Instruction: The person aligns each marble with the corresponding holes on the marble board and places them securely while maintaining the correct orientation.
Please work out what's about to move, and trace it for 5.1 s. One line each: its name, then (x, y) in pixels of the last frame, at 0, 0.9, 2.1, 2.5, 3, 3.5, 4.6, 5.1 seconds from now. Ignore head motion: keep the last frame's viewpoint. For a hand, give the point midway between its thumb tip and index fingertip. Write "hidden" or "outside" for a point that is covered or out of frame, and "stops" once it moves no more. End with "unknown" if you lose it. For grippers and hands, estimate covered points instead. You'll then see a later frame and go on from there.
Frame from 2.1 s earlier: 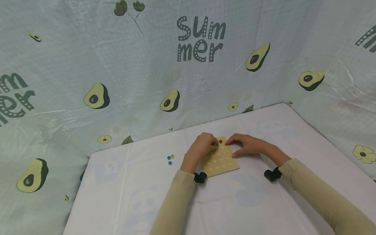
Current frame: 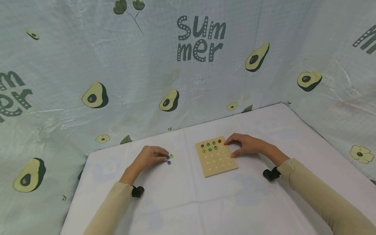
blue glass marble: (168, 157) (166, 151) (182, 148) (185, 146) (189, 144) (196, 141) (207, 139) (216, 138)
left hand: (166, 157) (165, 151) (179, 149) (183, 148) (187, 145) (193, 142) (205, 140) (213, 139)

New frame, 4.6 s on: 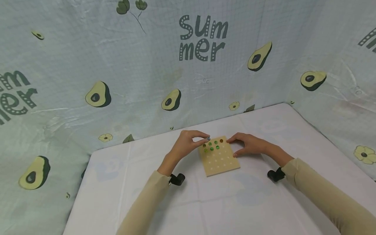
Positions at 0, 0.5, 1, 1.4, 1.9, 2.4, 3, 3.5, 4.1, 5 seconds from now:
blue glass marble: (209, 138) (218, 138) (221, 140) (223, 141) (223, 144) stops
left hand: (206, 140) (215, 139) (218, 141) (220, 142) (221, 145) (221, 146) (209, 141) (180, 146) (167, 160) (169, 163)

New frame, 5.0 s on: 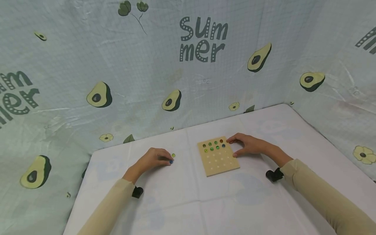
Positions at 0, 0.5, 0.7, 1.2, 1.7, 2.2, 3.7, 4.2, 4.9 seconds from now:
blue glass marble: (171, 161) (170, 160) (171, 160) (172, 163) (173, 163) (176, 162) (199, 155) (204, 153) (207, 152)
left hand: (169, 163) (168, 160) (169, 160) (170, 163) (171, 164) (174, 163) (197, 157) (203, 154) (205, 153)

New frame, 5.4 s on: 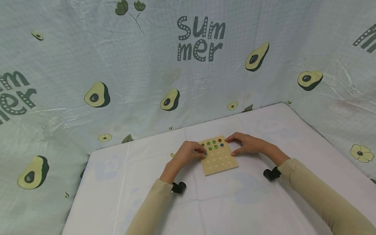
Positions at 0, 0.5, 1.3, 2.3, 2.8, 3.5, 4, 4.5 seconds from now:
yellow glass marble: (172, 155) (172, 155) hidden (172, 154) (173, 154) (178, 146) (195, 143) (204, 141)
left hand: (204, 154) (204, 155) (186, 152) (170, 154) (171, 155) (177, 147) (193, 144) (203, 143)

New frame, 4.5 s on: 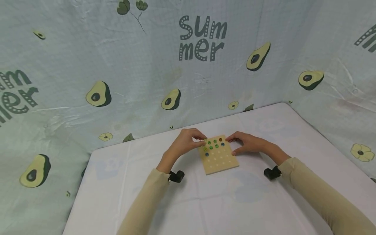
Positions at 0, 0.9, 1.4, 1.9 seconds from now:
yellow glass marble: (206, 140) (212, 142) (212, 146) (212, 151)
left hand: (204, 142) (210, 143) (210, 147) (210, 152)

